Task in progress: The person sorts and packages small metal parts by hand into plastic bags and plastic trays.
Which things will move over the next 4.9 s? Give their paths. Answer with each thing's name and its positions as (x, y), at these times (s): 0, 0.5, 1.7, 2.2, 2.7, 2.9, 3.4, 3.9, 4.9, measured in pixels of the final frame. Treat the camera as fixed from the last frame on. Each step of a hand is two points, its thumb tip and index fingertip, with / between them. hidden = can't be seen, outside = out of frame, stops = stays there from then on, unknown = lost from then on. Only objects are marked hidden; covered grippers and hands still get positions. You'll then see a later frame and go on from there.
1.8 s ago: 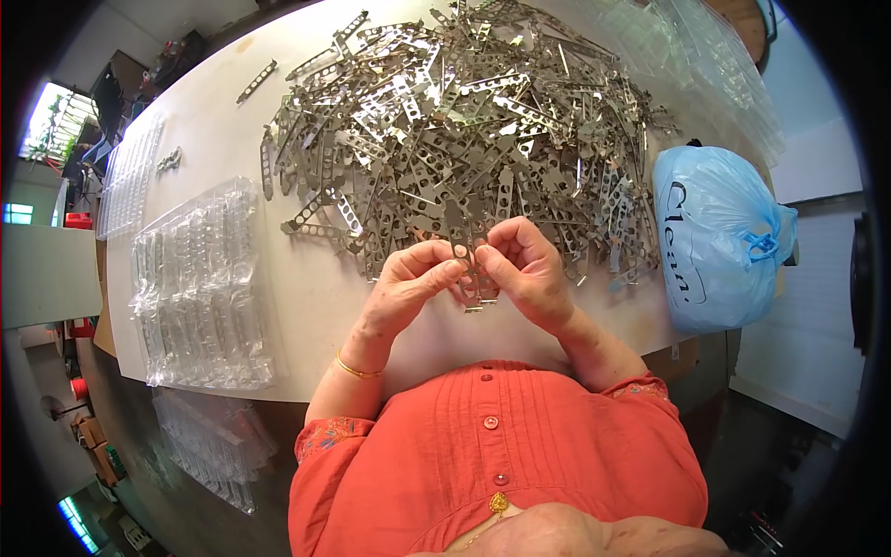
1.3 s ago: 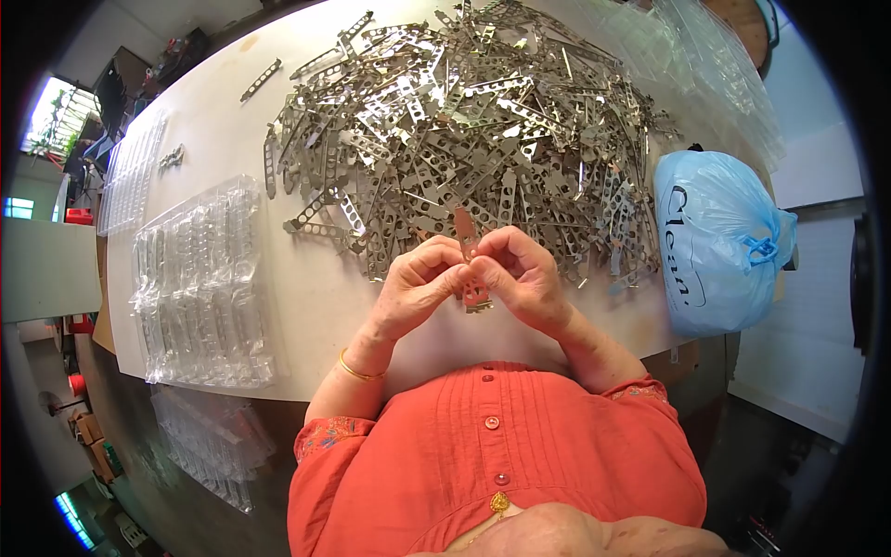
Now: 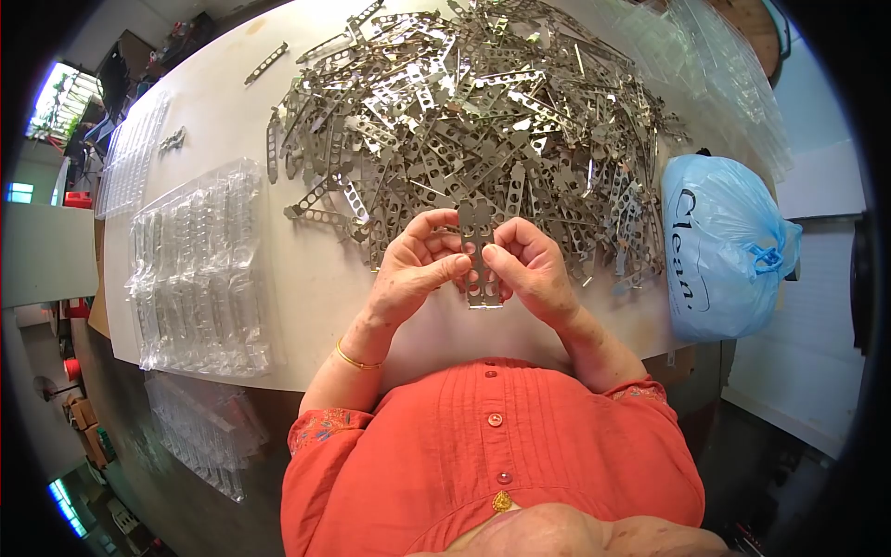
perforated metal strip: (471, 255) (471, 254) (476, 296) (477, 317) (476, 309) (471, 291) (463, 255) (463, 276) (463, 286)
perforated metal strip: (489, 255) (489, 255) (505, 247) (506, 247) (508, 253) (508, 251) (485, 255) (476, 265) (475, 271)
left hand: (466, 258)/(462, 216) (467, 260)/(462, 216) (479, 290)/(480, 272) (482, 303)/(484, 300) (478, 299)/(471, 278) (471, 283)/(460, 263) (462, 251)/(451, 233) (461, 259)/(461, 249) (464, 276)/(460, 269)
right hand: (492, 250)/(497, 253) (491, 251)/(497, 253) (502, 247)/(508, 242) (504, 264)/(513, 253) (503, 260)/(513, 249) (507, 258)/(516, 247) (493, 250)/(490, 247) (484, 256)/(484, 253) (474, 283)/(465, 217)

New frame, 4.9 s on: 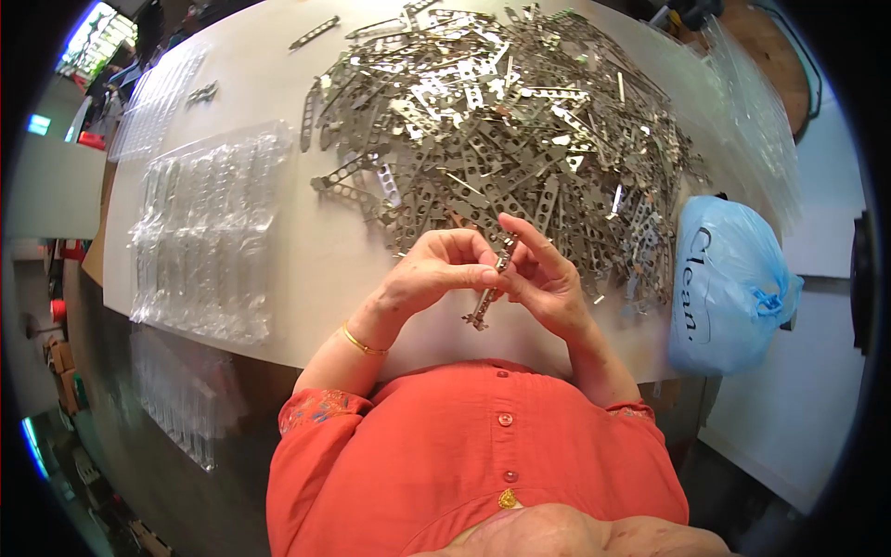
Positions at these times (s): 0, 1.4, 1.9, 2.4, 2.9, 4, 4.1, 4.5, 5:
perforated metal strip: (491, 283) (485, 306) (505, 261) (485, 230) (488, 238) (496, 248) stops
perforated metal strip: (498, 272) (515, 283) (530, 247) (525, 280) stops
left hand: (494, 273)/(490, 266) (498, 300)/(509, 293) (505, 281)/(512, 271) (488, 244)/(495, 242) (492, 249)/(500, 253) (497, 261)/(503, 266) stops
right hand: (501, 282)/(505, 217) (512, 288)/(517, 271) (516, 264)/(524, 245) (496, 542)/(460, 545) outside (534, 550)/(533, 555) (679, 461)/(689, 455) (793, 301)/(794, 297) (781, 278)/(791, 269)

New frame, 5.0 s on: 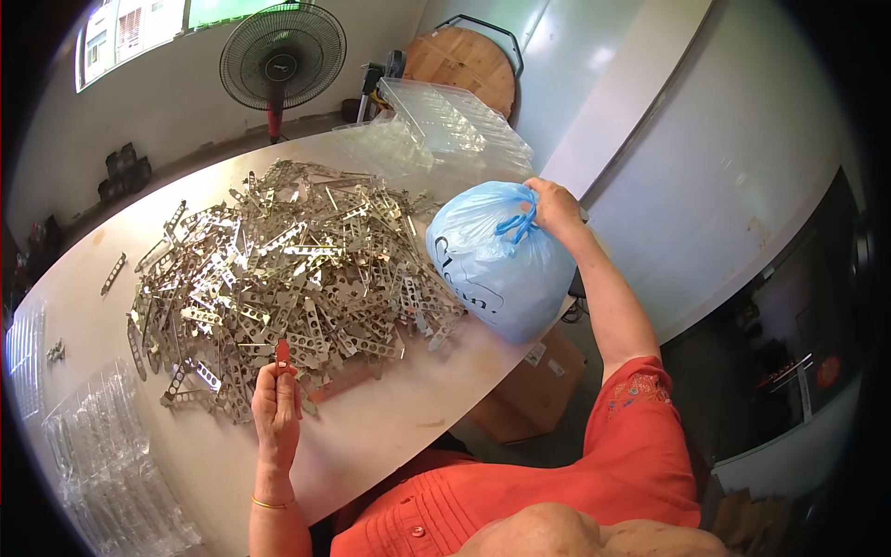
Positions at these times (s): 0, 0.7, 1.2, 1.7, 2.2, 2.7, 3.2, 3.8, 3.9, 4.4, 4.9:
perforated metal strip: (283, 365) (281, 363) (280, 367) (274, 376) (280, 372) (245, 365) (225, 363) (251, 378) (279, 388) (321, 383) (242, 382)
small clear plastic bag: hidden hidden (578, 170) (340, 337) (314, 380) (293, 364) (294, 356) (313, 361) (318, 362) (331, 362) (305, 358)
left hand: (289, 372)/(297, 376) (288, 373)/(296, 374) (288, 374)/(296, 375) (275, 380)/(292, 378) (281, 379)/(291, 375) (249, 371)/(262, 367) (230, 368)/(242, 363) (256, 385)/(260, 380) (279, 396)/(277, 389) (316, 391)/(312, 386) (254, 388)/(261, 384)
right hand: (527, 204)/(530, 191) (548, 194)/(550, 190) (586, 161)/(592, 162) (336, 312)/(335, 298) (294, 364)/(278, 342) (314, 356)/(312, 340) (316, 336)/(322, 336) (324, 327)/(332, 328) (328, 327)/(335, 329) (334, 344)/(340, 346) (349, 326)/(342, 311)

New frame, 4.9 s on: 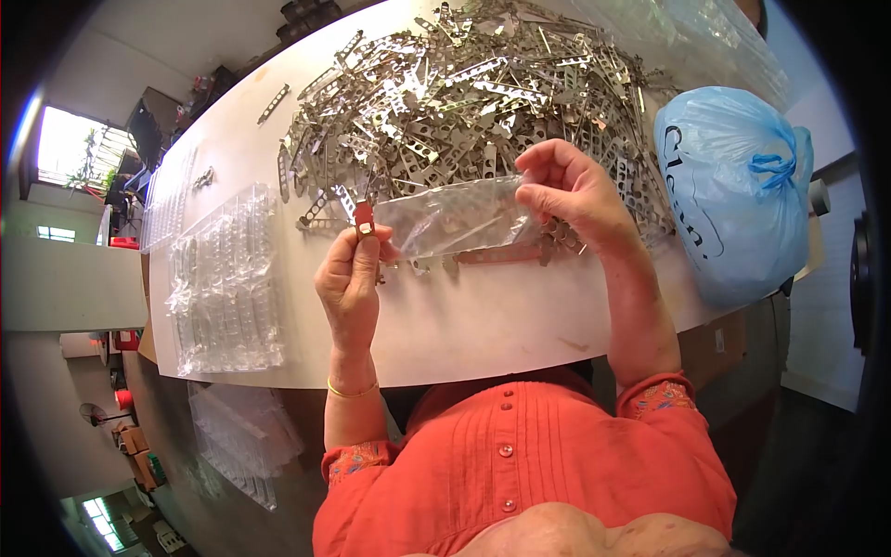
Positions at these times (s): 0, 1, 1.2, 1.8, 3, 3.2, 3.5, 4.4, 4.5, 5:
perforated metal strip: (365, 230) (353, 247) (360, 243) (439, 259) (454, 272) stops
small clear plastic bag: (452, 219) (429, 198) (421, 201) (499, 209) (471, 245) (470, 247) (465, 249) (458, 239) stops
left hand: (377, 239)/(389, 235) (365, 256)/(379, 241) (371, 255)/(383, 238) (446, 270)/(457, 255) (458, 284)/(446, 244) (454, 285)/(449, 249) (440, 269)/(441, 265) (435, 280)/(437, 277) (438, 285)/(441, 277) (436, 273)/(447, 276)
right hand: (521, 196)/(520, 174) (524, 173)/(507, 161) (489, 215)/(463, 224) (507, 186)/(489, 181) (456, 279)/(451, 272) (456, 289)/(462, 282) (451, 295)/(452, 278) (460, 294)/(431, 233) (454, 288)/(426, 228) (452, 300)/(427, 235)

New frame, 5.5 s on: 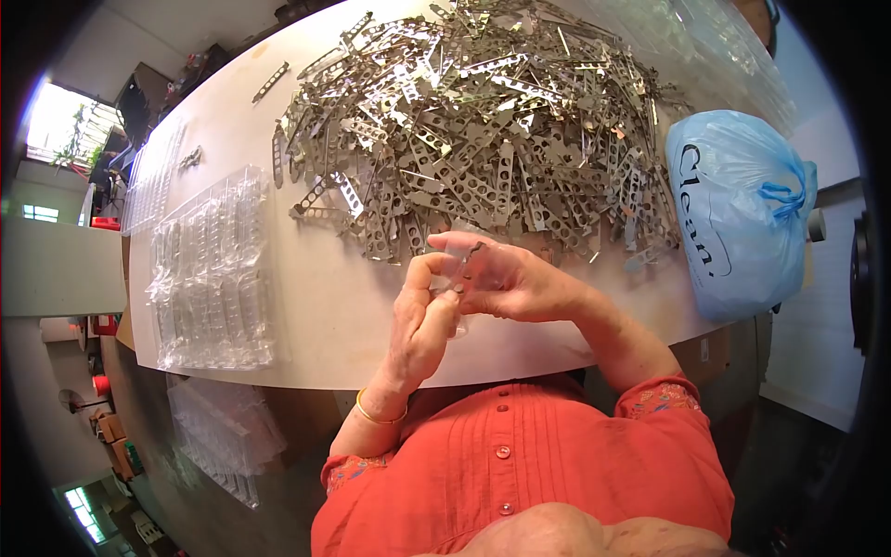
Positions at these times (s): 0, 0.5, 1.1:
perforated metal strip: (465, 276) (471, 272) (460, 256)
left hand: (450, 287)/(460, 273) (460, 283)/(461, 290) (402, 276)/(428, 264)
right hand: (465, 305)/(435, 241) (477, 285)/(464, 262) (493, 236)/(493, 238)

